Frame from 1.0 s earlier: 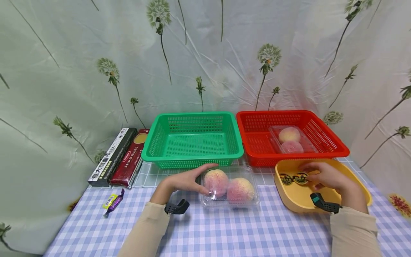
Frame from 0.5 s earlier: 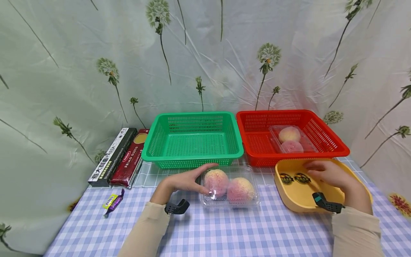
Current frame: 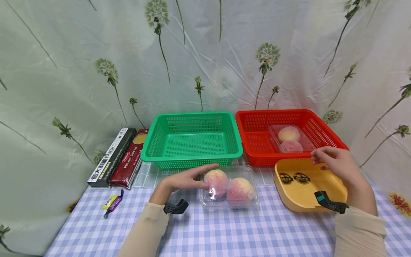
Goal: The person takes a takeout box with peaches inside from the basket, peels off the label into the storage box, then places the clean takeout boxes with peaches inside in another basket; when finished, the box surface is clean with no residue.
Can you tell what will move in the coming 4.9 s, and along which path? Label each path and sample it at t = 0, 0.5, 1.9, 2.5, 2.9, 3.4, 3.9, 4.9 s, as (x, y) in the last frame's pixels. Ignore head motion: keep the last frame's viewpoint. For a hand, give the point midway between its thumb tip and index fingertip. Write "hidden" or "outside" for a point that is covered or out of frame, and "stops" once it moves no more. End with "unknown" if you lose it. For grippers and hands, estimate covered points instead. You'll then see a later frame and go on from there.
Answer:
clear plastic takeout box with two peaches: (229, 188) (232, 188) (241, 191) (256, 157) (255, 137) (263, 129) (267, 130) (267, 140)
left hand: (213, 177) (217, 173) (223, 170) (229, 148) (231, 131) (247, 119) (260, 120) (266, 132)
right hand: (312, 154) (334, 145) (337, 148) stops

